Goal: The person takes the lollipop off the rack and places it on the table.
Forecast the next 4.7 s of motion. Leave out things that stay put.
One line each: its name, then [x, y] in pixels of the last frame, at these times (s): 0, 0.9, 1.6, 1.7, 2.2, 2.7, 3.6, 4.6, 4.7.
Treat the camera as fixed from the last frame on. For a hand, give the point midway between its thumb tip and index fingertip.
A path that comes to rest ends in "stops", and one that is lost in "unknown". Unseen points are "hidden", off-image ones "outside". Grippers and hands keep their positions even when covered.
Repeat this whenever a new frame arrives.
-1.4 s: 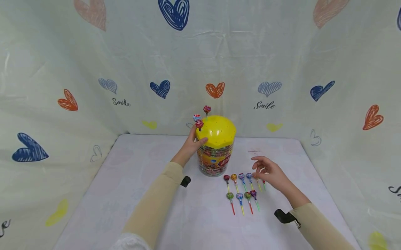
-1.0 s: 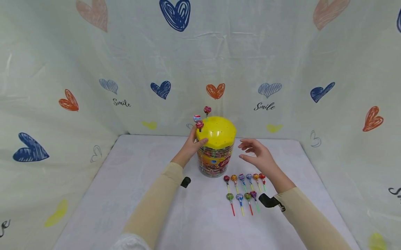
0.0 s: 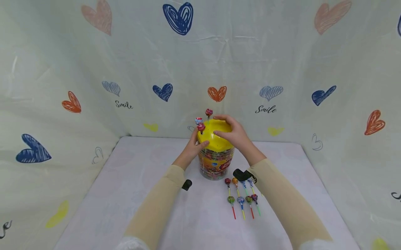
dark red lollipop with green stick: [209, 113] [208, 113] [218, 110] [223, 112] [241, 129] [252, 157] [263, 184] [264, 197] [264, 197]
right hand: [213, 124] [206, 119] [217, 116] [222, 117] [239, 135] [251, 163] [263, 189] [263, 202] [262, 202]

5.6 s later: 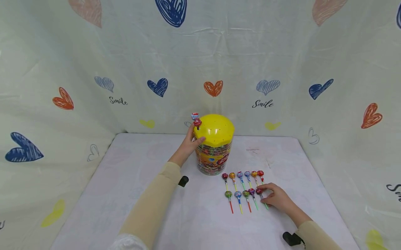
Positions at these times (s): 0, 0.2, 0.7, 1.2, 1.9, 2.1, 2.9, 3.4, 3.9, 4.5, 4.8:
right hand: [258, 197] [258, 197] [259, 197] [261, 186] [240, 148] [231, 140] [203, 122] [196, 121] [194, 122] [194, 120] [197, 114]

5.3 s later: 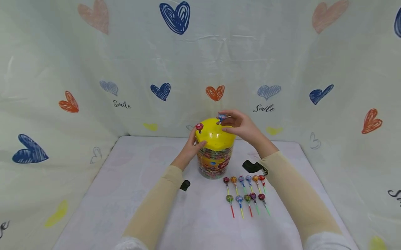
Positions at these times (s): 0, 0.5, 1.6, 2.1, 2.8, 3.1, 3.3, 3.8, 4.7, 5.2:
blue lollipop with yellow stick: [221, 118] [241, 136] [266, 178] [270, 188] [270, 195] stops
right hand: [219, 121] [238, 138] [263, 180] [267, 190] [269, 197] [268, 198] [268, 198] [268, 198] [266, 181] [251, 158]

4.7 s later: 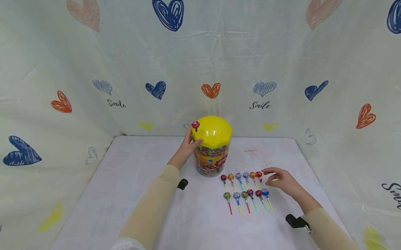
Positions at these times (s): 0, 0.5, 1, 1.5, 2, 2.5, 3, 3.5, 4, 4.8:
red lollipop with yellow stick: [195, 126] [195, 126] [195, 126] [195, 126] [195, 126] [195, 126] [196, 126] [199, 121] [217, 123] [249, 151]
right hand: [263, 178] [248, 156] [230, 136] [213, 126] [199, 126] [196, 128] [196, 129] [197, 123] [215, 125] [247, 154]

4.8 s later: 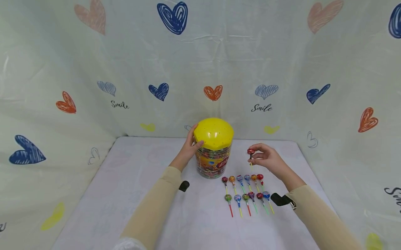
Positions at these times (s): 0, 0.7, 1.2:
red lollipop with yellow stick: [251, 153] [271, 176] [272, 185]
right hand: [249, 156] [268, 178] [270, 189]

